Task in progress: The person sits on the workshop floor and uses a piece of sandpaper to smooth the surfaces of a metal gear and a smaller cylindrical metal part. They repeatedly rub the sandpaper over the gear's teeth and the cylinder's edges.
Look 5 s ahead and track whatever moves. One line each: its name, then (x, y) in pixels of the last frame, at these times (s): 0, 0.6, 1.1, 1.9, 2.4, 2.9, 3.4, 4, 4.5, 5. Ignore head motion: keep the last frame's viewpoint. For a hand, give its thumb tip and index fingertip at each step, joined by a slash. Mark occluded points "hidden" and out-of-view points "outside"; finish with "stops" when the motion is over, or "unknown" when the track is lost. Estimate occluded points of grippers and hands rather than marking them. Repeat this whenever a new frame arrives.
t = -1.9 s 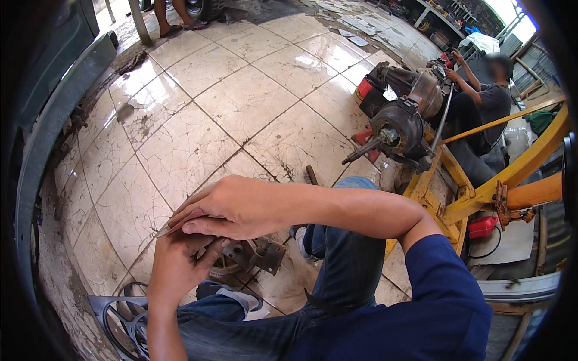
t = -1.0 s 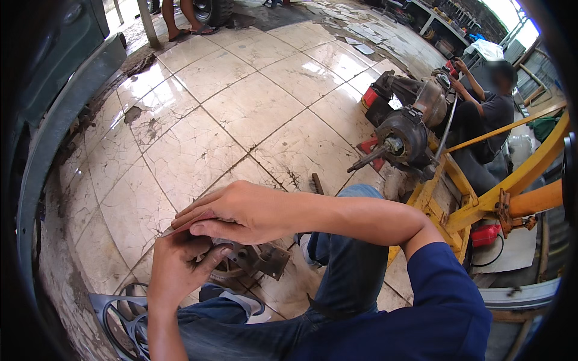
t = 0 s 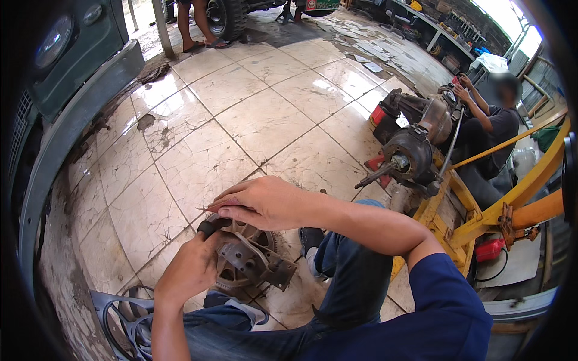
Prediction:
red sandpaper sheet: (217, 210) (214, 240) (214, 231) (208, 230) (208, 233) (204, 229) (200, 230) (200, 229) (201, 225) (202, 231)
small dark metal cylinder: (210, 227) (235, 249) (232, 243) (222, 240) (222, 242) (219, 243) (218, 243) (216, 243) (215, 238) (221, 244)
left hand: (210, 258)/(231, 245) (238, 270)/(252, 260) (245, 262)/(253, 247) (246, 253)/(242, 241) (248, 257)/(243, 246) (240, 251)/(233, 244) (243, 252)/(235, 243) (242, 252)/(237, 243) (238, 248)/(233, 239) (247, 252)/(242, 244)
right hand: (225, 217)/(216, 211) (229, 242)/(217, 235) (229, 236)/(219, 228) (223, 234)/(211, 223) (223, 238)/(211, 228) (216, 237)/(204, 225) (216, 238)/(203, 227) (216, 237)/(202, 226) (216, 233)/(201, 220) (217, 237)/(204, 227)

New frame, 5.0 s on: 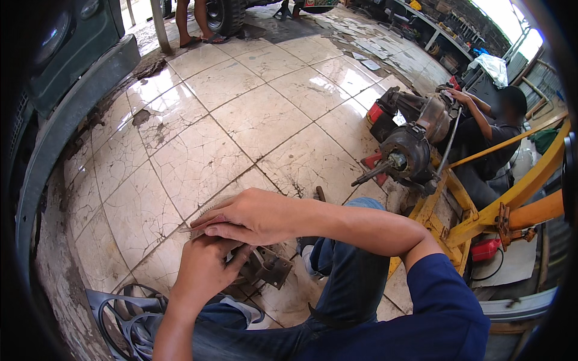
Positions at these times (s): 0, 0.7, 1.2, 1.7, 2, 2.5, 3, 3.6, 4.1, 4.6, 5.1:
red sandpaper sheet: (197, 228) (199, 218) (199, 218) (208, 212) (209, 233) (235, 202) (242, 241) (278, 280) (290, 310) (229, 269) (208, 229)
small dark metal cylinder: (217, 242) (212, 233) (211, 233) (215, 225) (224, 242) (227, 227) (236, 241) (249, 260) (274, 296) (260, 225) hidden
left hand: (243, 250)/(238, 242) (237, 245)/(232, 236) (235, 242)/(227, 234) (218, 256)/(242, 235) (223, 267)/(252, 255) (232, 252)/(245, 237) (244, 257)/(252, 241) (267, 306)/(279, 289) (280, 337)/(297, 316) (227, 298)/(233, 279) (202, 254)/(204, 236)
right hand: (213, 235)/(199, 224) (215, 226)/(200, 215) (215, 226)/(200, 214) (220, 219)/(209, 210) (222, 233)/(210, 226) (235, 196)/(230, 189) (241, 212)/(215, 196) (260, 267)/(227, 258) (276, 285)/(252, 283) (257, 247)/(241, 221) (221, 249)/(198, 204)

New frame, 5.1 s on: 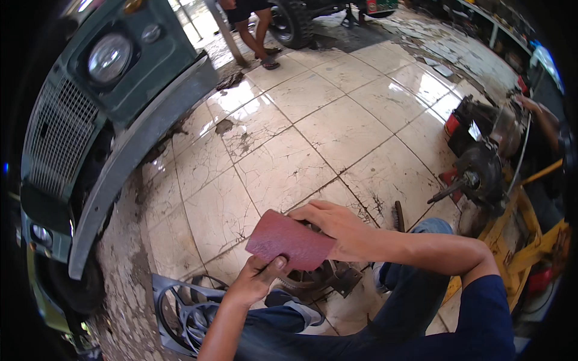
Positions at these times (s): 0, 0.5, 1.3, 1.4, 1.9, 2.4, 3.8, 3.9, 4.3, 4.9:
red sandpaper sheet: (288, 241) (276, 217) (299, 186) (297, 192) (292, 198) (277, 191) (284, 198) (282, 200) (284, 198) (304, 191)
left hand: (279, 262)/(283, 246) (274, 230)/(282, 237) (285, 214)/(289, 203) (283, 212)/(286, 200) (281, 212)/(263, 194) (289, 212)/(270, 196) (291, 220)/(275, 207) (291, 222)/(275, 209) (289, 220)/(272, 207) (283, 213)/(269, 192)
right hand: (298, 260)/(282, 221) (314, 262)/(285, 213) (315, 199)/(303, 180) (310, 206)/(297, 186) (303, 214)/(282, 189) (302, 214)/(278, 190) (298, 219)/(280, 192) (298, 220)/(279, 194) (299, 219)/(282, 194) (309, 197)/(302, 186)

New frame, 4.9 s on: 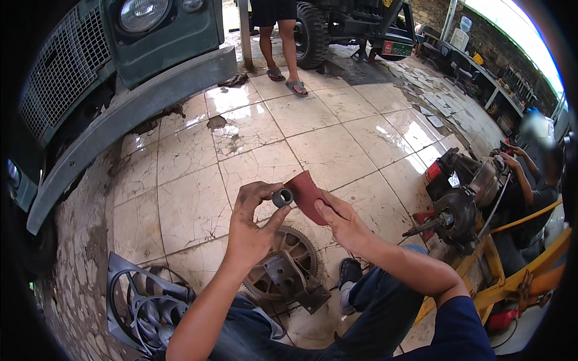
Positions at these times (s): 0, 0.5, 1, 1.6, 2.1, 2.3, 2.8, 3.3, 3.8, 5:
red sandpaper sheet: (308, 196) (304, 194) (298, 188) (272, 255) (278, 258) (284, 263) (294, 251) (296, 243) (296, 242) (295, 253)
small dark metal cylinder: (283, 197) (298, 202) (295, 200) (285, 262) (301, 266) (299, 265) (293, 263) (302, 260) (304, 258) (288, 266)
left hand: (286, 212)/(277, 188) (297, 220)/(292, 196) (299, 214)/(286, 199) (292, 263)/(276, 255) (292, 265)/(278, 251) (291, 266)/(279, 252) (299, 266)/(287, 254) (309, 267)/(292, 257) (311, 265)/(296, 256) (304, 270)/(289, 260)
right hand: (315, 202)/(305, 192) (314, 209)/(303, 190) (309, 214)/(298, 184) (285, 270)/(275, 253) (290, 278)/(284, 253) (289, 282)/(271, 250) (294, 264)/(279, 240) (299, 257)/(285, 241) (297, 257)/(287, 249) (298, 268)/(284, 250)

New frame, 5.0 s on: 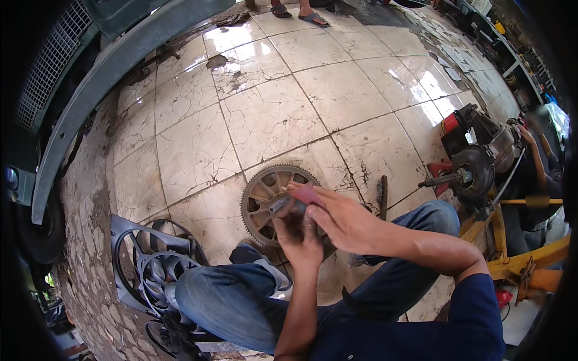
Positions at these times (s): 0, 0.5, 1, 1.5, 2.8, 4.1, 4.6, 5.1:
red sandpaper sheet: (305, 194) (299, 196) (291, 188) (289, 199) (290, 201) (298, 191) (303, 199) (298, 192)
small dark metal cylinder: (297, 208) (295, 211) (294, 209) (285, 214) (286, 216) (298, 210) stops
left hand: (315, 214)/(298, 201) (302, 211)/(291, 201) (303, 212)/(293, 203) (292, 212)/(285, 200) (299, 218)/(282, 200) (304, 215)/(293, 197) (296, 215)/(281, 193) (297, 215)/(285, 198)
right hand: (310, 213)/(293, 190) (303, 211)/(291, 190) (296, 208)/(287, 193) (292, 217)/(282, 195) (293, 220)/(280, 196) (307, 209)/(294, 186) (312, 213)/(291, 188) (305, 214)/(288, 188)

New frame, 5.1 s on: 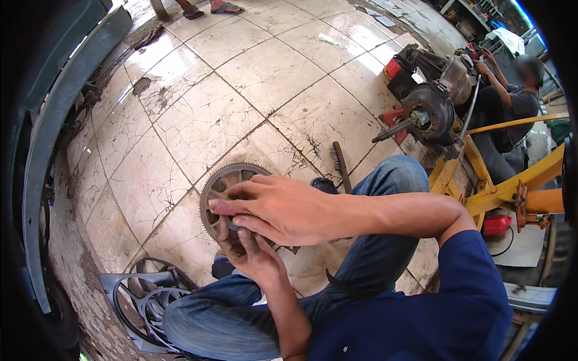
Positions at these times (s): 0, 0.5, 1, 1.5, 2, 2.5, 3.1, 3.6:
right hand: (241, 229)/(215, 207) (241, 227)/(220, 208) (240, 231)/(208, 210) (240, 238)/(215, 216) (241, 218)/(223, 197) (242, 227)/(220, 205) stops

